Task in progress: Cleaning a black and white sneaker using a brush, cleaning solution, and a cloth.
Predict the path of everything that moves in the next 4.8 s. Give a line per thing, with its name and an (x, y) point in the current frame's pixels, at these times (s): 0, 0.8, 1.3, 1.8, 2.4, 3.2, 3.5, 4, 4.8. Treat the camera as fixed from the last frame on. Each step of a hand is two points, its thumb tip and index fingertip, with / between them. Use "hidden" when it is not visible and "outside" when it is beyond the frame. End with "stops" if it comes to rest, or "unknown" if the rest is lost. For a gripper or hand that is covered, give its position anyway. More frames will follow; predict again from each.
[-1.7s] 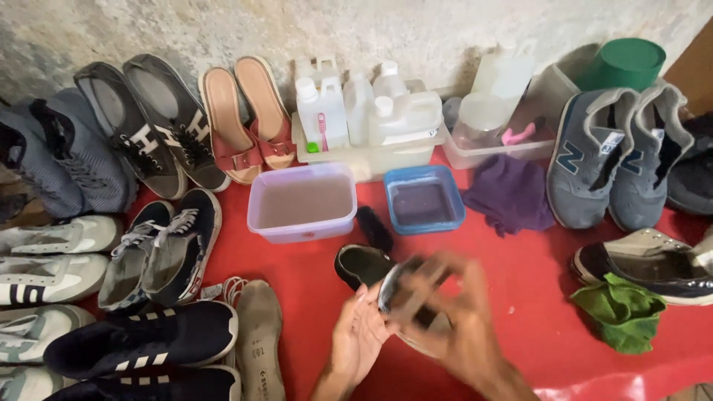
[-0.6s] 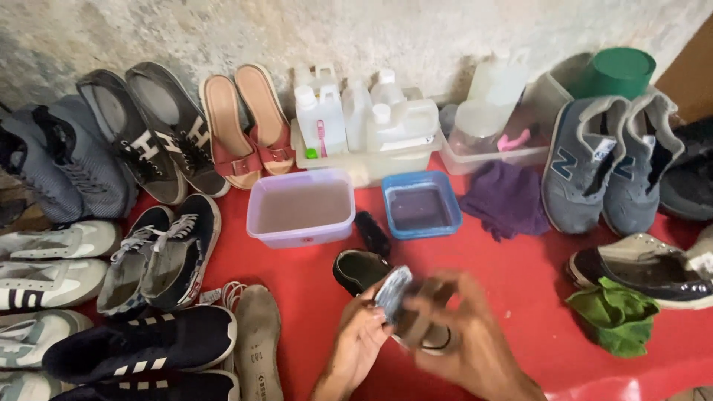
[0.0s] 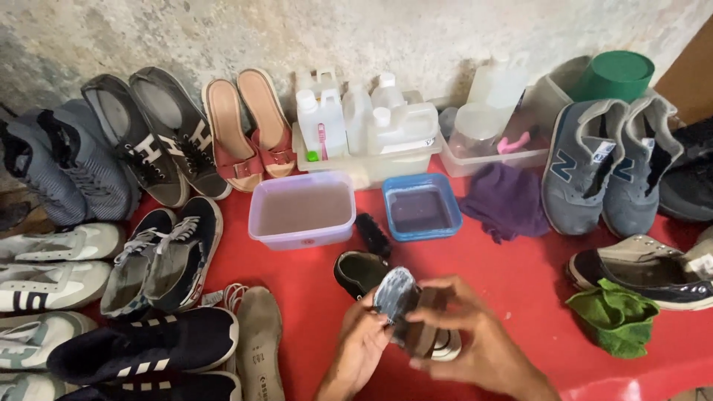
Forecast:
wooden shoe brush: (421, 321) (424, 322) (431, 291) (408, 306) (414, 290) (418, 295) (422, 291) (405, 311) (410, 306)
left hand: (385, 317)/(393, 290) (389, 319)/(393, 287) (370, 316)/(389, 285) stops
right hand: (413, 358)/(409, 316) (421, 350)/(414, 310) (415, 320)/(426, 285) (392, 341)/(398, 304) (392, 320)/(404, 281) (400, 323)/(408, 285) (410, 296)/(428, 270) (390, 336)/(397, 296) (415, 308)/(429, 282)

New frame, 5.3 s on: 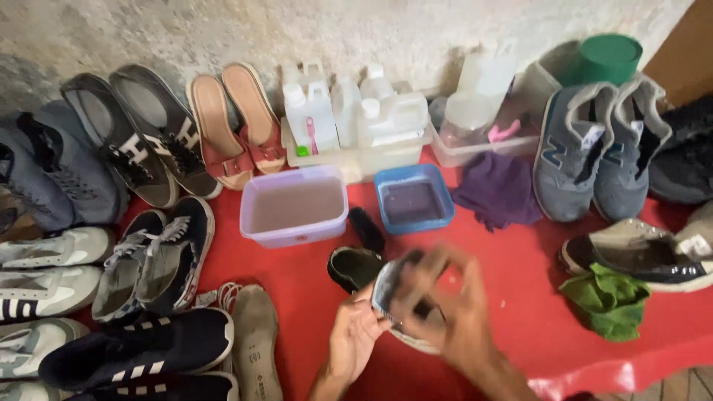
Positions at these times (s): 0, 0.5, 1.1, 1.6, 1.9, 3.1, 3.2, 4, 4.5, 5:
black sneaker with white toe cap: (379, 294) (382, 296) (382, 296) (383, 296) (389, 299) (378, 289) (376, 287) (380, 284) stops
wooden shoe brush: (417, 281) (420, 269) (423, 271) (423, 292) (467, 268) (470, 275) stops
green cloth: (606, 301) (606, 301) (606, 301) (606, 301) (606, 301) (407, 308) (401, 303) (397, 308) (404, 272) (371, 316)
right hand: (395, 310)/(406, 273) (397, 307)/(408, 270) (403, 296)/(416, 263) (415, 319)/(414, 271) (445, 288)/(471, 236) (414, 305)/(416, 286) (403, 305)/(406, 283) (398, 301)/(396, 290) (397, 273)/(394, 259) (378, 294)/(375, 278)

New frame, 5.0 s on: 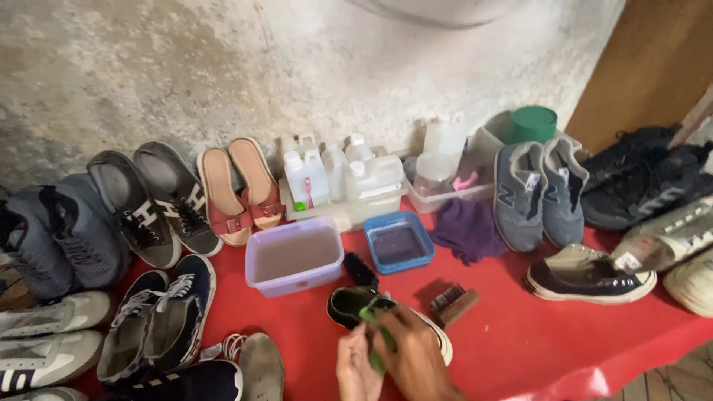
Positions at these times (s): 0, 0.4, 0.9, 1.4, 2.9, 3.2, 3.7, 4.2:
black sneaker with white toe cap: (379, 312) (367, 313) (364, 308) (384, 311) (376, 312) (376, 314) (379, 312) (368, 311)
green cloth: (378, 335) (387, 311) (379, 317) (376, 343) (397, 323) (405, 318) (403, 335) (387, 323)
left hand: (356, 330)/(375, 307) (362, 331)/(379, 300) (362, 331)/(377, 309) (361, 334)/(375, 305) (372, 322)/(371, 313) (371, 324)/(372, 312) (369, 320)/(366, 311) (369, 326)/(375, 309)
right hand: (379, 324)/(374, 310) (384, 310)/(381, 311) (381, 314)/(378, 303) (381, 328)/(378, 323) (393, 321)/(394, 318) (402, 320)/(397, 313) (401, 334)/(397, 324) (385, 320)/(382, 311)

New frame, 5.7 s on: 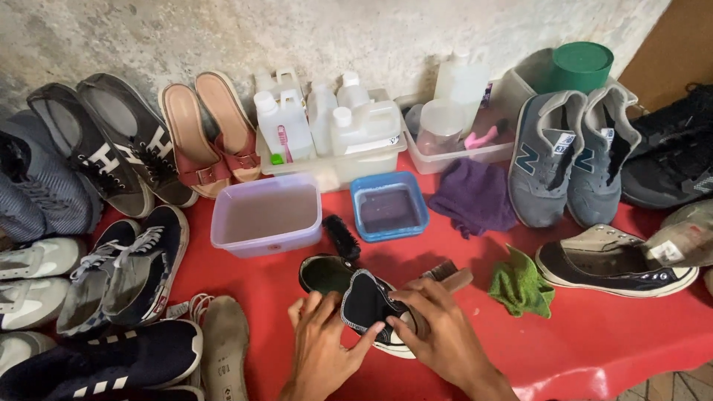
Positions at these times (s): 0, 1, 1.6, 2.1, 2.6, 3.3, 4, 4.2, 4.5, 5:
black sneaker with white toe cap: (363, 303) (345, 323) (346, 316) (341, 328) (343, 325) (351, 325) (354, 321) stops
wooden shoe brush: (448, 280) (448, 280) (448, 280) (448, 280) (448, 280) (448, 280) (439, 270) (428, 245) (384, 204) (389, 183)
left hand: (384, 324)/(357, 315) (351, 321)/(360, 312) (361, 311)/(347, 293) (364, 335)/(348, 329) (363, 332)/(340, 318) (361, 325)/(347, 310) (366, 325)/(349, 309) (366, 324)/(351, 306) (370, 323)/(358, 306) (373, 321)/(364, 303)
right hand: (389, 321)/(388, 297) (376, 323)/(374, 310) (374, 331)/(379, 308) (373, 341)/(376, 309) (371, 340)/(378, 307) (444, 290)/(475, 268) (437, 287)/(460, 262) (426, 260)/(433, 228) (410, 218)/(374, 199) (396, 200)/(383, 166)

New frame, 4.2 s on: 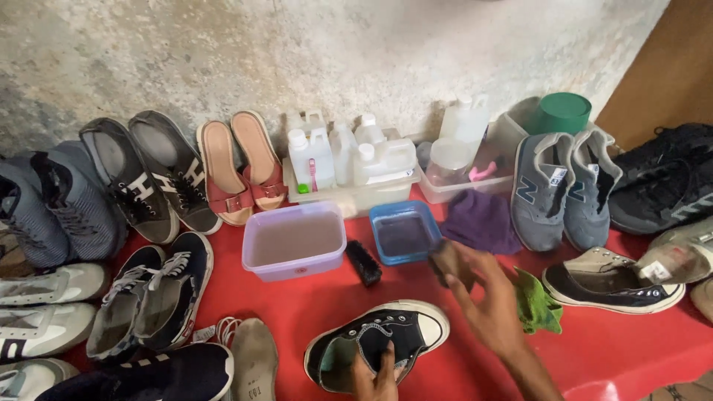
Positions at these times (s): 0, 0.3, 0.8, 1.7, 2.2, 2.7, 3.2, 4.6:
wooden shoe brush: (450, 264) (402, 229) (407, 210) (417, 315) (422, 328) (421, 324) (422, 330) (411, 336)
left hand: (389, 345)/(372, 329) (393, 344)/(379, 328) (395, 342)/(384, 325) (388, 334)/(377, 319) (383, 331)/(374, 318) stops
right hand: (450, 278)/(455, 248) (427, 241)/(394, 224) (414, 225)/(402, 194) (433, 323)/(418, 295) (421, 344)/(404, 320) (398, 355)/(402, 319) (406, 357)/(406, 330) (404, 347)/(417, 313)

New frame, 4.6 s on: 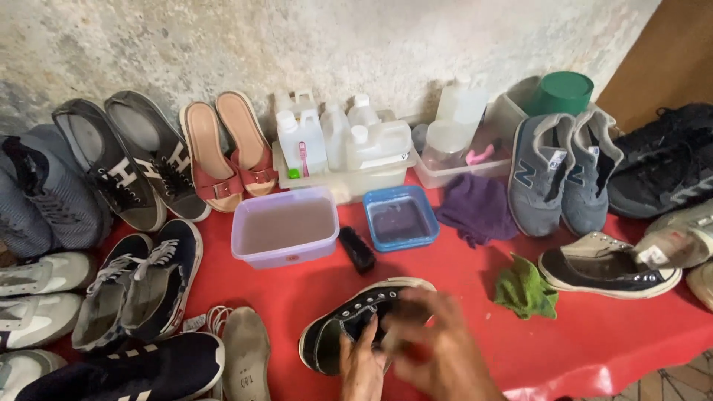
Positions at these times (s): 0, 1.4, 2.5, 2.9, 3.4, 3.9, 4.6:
wooden shoe brush: (405, 323) (411, 318) (418, 302) (404, 322) (400, 328) (402, 319) (415, 307)
right hand: (398, 334)/(411, 299) (394, 333)/(398, 311) (392, 325)/(395, 306) (386, 344)/(389, 318) (381, 342)/(389, 317) (387, 329)/(396, 311) (397, 331)/(399, 304)

